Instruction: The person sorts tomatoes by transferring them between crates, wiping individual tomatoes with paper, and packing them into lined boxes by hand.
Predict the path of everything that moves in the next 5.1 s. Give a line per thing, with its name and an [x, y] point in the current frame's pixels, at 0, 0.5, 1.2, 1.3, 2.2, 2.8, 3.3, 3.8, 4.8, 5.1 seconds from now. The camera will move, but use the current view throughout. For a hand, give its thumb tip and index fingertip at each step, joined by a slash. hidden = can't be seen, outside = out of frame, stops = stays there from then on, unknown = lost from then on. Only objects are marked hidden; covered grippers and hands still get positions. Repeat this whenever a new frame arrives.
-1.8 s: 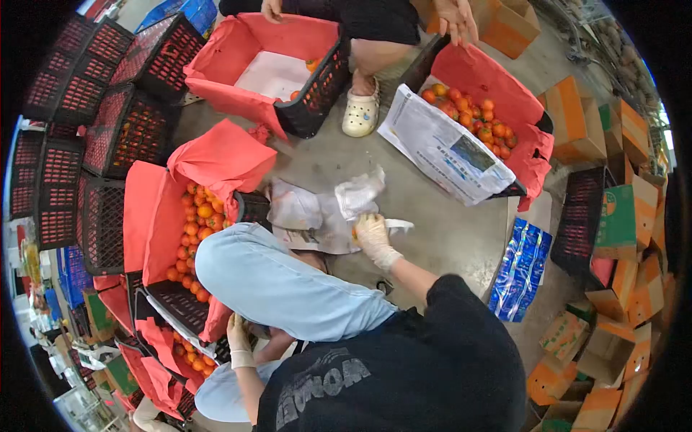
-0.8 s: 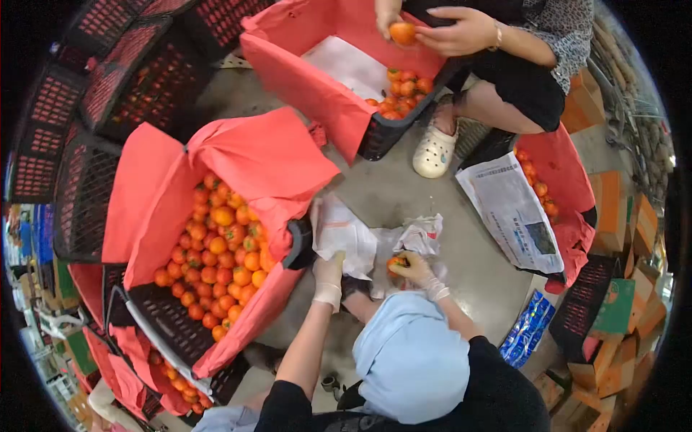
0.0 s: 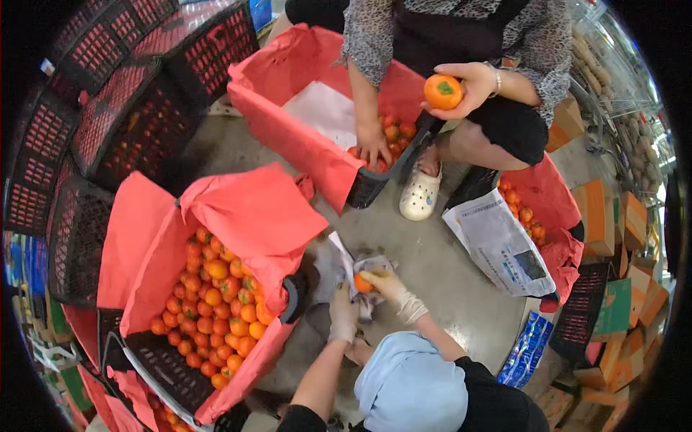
orange-red tomato: [363, 282] [359, 279] [351, 297] [350, 301] [340, 299] [343, 294] [336, 288] [338, 278] [344, 268] [343, 273]
crumpled white wiping paper: [346, 262] [340, 277] [339, 281] [339, 286] [327, 291] [331, 295] [327, 283] [351, 291] [345, 291] [345, 286]
left hand: [359, 297]/[349, 280] [350, 305]/[345, 289] [349, 289]/[339, 276] [333, 282]/[339, 279] [323, 278]/[323, 266] [333, 290]/[337, 286] [320, 277]/[328, 270] [347, 290]/[340, 276] [311, 295]/[316, 289] [310, 315]/[310, 309]
right hand: [364, 272]/[361, 272] [357, 286]/[358, 274] [348, 311]/[344, 286] [348, 313]/[342, 289] [342, 310]/[333, 285] [344, 305]/[335, 276] [338, 306]/[337, 264] [338, 295]/[337, 269] [340, 279]/[339, 260] [350, 288]/[339, 264]

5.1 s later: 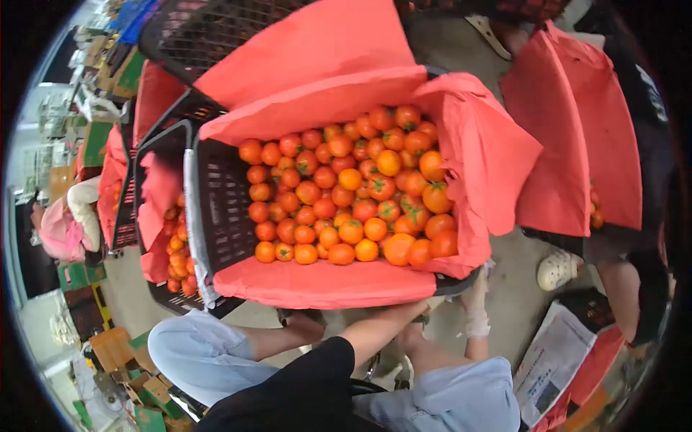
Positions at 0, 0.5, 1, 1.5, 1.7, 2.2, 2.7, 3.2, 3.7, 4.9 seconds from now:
orange-red tomato: [476, 274] [468, 280] [471, 280] [469, 283] [466, 287] [474, 307] [500, 319] [156, 291] hidden hidden
crumpled white wiping paper: [464, 282] [466, 273] [468, 264] [468, 265] [472, 265] [467, 276] [469, 279] stops
left hand: [413, 274]/[415, 266] [446, 265]/[448, 257] [453, 277]/[460, 252] [452, 280]/[460, 269] [451, 272]/[456, 264] [452, 271]/[453, 264] [479, 322]/[490, 298] [141, 291]/[164, 267] [185, 278]/[160, 234] [173, 191]/[175, 181]
right hand: [459, 282]/[473, 258] [457, 286]/[474, 266] [463, 285]/[477, 271] [458, 288]/[476, 270] [459, 294]/[472, 277] [476, 294]/[469, 305] [485, 336]/[514, 304] [388, 401]/[358, 371] [347, 299]/[345, 275] [349, 295]/[355, 279]

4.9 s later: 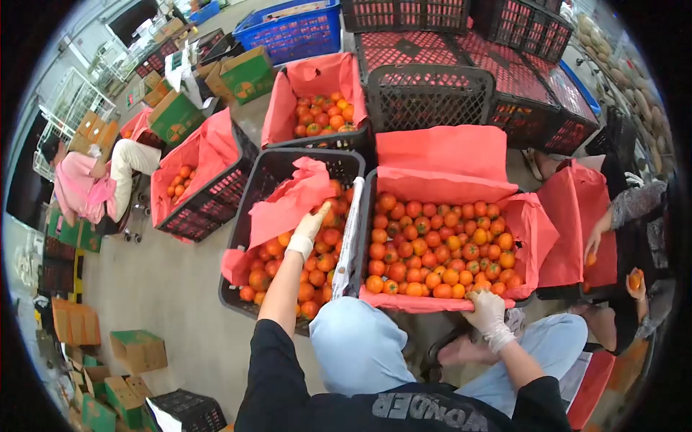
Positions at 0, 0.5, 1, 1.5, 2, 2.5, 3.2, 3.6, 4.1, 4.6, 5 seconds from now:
torn red liner paper: [288, 203] [241, 217] [254, 210] [289, 227] stops
orange tomato: hidden hidden hidden hidden [450, 223] [440, 220] [422, 187] [414, 201] [423, 194] [438, 196] [440, 216]
red tomato: hidden hidden hidden hidden hidden hidden [477, 205] [414, 234] [422, 227] [430, 229] [431, 248]
pair of orange-red tomatoes: hidden hidden hidden hidden hidden hidden hidden hidden hidden [492, 218] [486, 243]
left hand: [327, 204]/[314, 196] [229, 217]/[226, 196] [215, 231]/[221, 226] [167, 249]/[187, 240] [335, 217]/[333, 189] [451, 224]/[440, 195] [400, 171]/[429, 183] [400, 188]/[418, 189] [411, 179]/[431, 181] [430, 186]/[435, 174] [434, 208]/[444, 199]
right hand: [464, 311]/[471, 298] [464, 310]/[470, 298] [466, 304]/[468, 294] [452, 223]/[447, 208] [465, 226]/[443, 205] [462, 236]/[458, 223] [477, 215]/[476, 193] [448, 263]/[447, 245] [487, 211]/[500, 207] [503, 201]/[491, 203] [505, 231]/[484, 221]

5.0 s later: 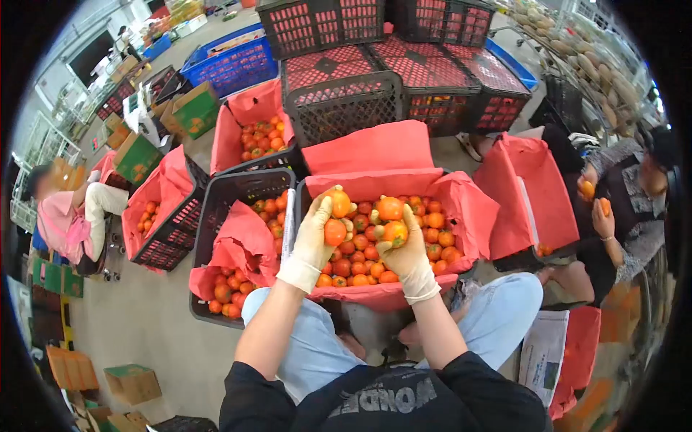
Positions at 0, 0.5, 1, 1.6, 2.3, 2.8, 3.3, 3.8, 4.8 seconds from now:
torn red liner paper: [240, 243] [240, 243] [240, 243] [220, 221] [208, 233] [232, 235] stops
red tomato: [334, 231] [342, 248] hidden hidden hidden hidden hidden hidden hidden
pair of orange-red tomatoes: [393, 220] [347, 218] hidden hidden hidden hidden hidden hidden hidden
orange tomato: hidden hidden hidden hidden hidden hidden hidden [417, 202] [384, 274]
left hand: [327, 197]/[340, 190] [324, 205]/[357, 203] [223, 276]/[230, 271] [238, 237]/[220, 216] [172, 252]/[177, 251] [347, 236]/[354, 196] [325, 227]/[320, 201] [341, 215]/[337, 193] [355, 238]/[388, 243]
right hand: [408, 207]/[386, 202] [341, 226]/[349, 193] [254, 245]/[250, 218] [386, 265]/[389, 259] [389, 262]/[392, 262] [386, 265]/[393, 268] [416, 228]/[410, 212] [416, 209]/[415, 199] [427, 247]/[423, 228]

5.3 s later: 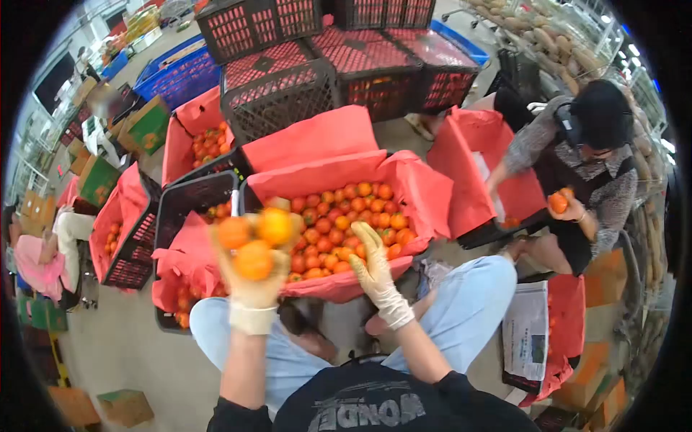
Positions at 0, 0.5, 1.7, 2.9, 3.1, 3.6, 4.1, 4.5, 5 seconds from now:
torn red liner paper: [189, 254] [189, 254] [161, 215] [172, 236] stops
orange tomato: [253, 260] [178, 327] hidden hidden hidden hidden hidden hidden hidden
red tomato: [232, 232] [166, 311] hidden hidden hidden hidden hidden hidden hidden
yellow-orange tomato: [275, 226] [182, 313] [228, 281] [228, 281] [228, 281] [228, 281] [228, 281] hidden hidden
red tomato: hidden hidden hidden hidden hidden hidden [287, 221] [284, 215] [184, 246]
left hand: [217, 235]/[249, 220] [153, 304]/[175, 302] [162, 229]/[140, 229] [165, 227]/[158, 219] [165, 226]/[157, 220] [166, 225]/[156, 220] [173, 204]/[165, 199] [281, 205]/[290, 202] [184, 243]/[185, 239]
right hand: [354, 256]/[359, 230] [351, 256]/[358, 256] [353, 256]/[357, 256] [281, 216]/[283, 206] [269, 211]/[277, 193] [270, 256]/[278, 245] [284, 235]/[282, 211] [300, 234]/[301, 188] [335, 226]/[334, 213]

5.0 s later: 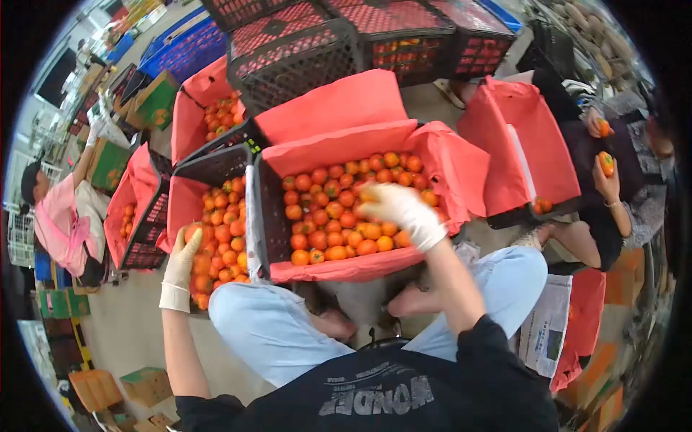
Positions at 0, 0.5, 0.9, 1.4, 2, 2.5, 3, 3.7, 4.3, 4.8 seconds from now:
large red liner paper: [456, 171] [456, 171] [456, 171] [456, 171] [454, 171] [475, 167] [437, 169] [461, 158] [481, 176] [527, 233]
orange tomato with green stem: hidden hidden [335, 180] [287, 197] [288, 205] [399, 214] hidden hidden hidden hidden
left hand: [194, 232]/[196, 226] [255, 206]/[225, 173] [248, 200]/[240, 182] [278, 200]/[286, 180] [301, 221]/[291, 188] [409, 230]/[399, 195] [458, 190]/[463, 177] [472, 208]/[473, 184] [232, 234]/[223, 213] [212, 412]/[209, 406]
right hand: [361, 210]/[360, 193] [320, 203]/[322, 186] [328, 181]/[335, 176] [298, 212]/[289, 177] [490, 194]/[493, 195] [503, 193]/[502, 183] [470, 187]/[476, 176] [479, 181]/[474, 181] [549, 198]/[553, 190] [394, 193]/[358, 153]

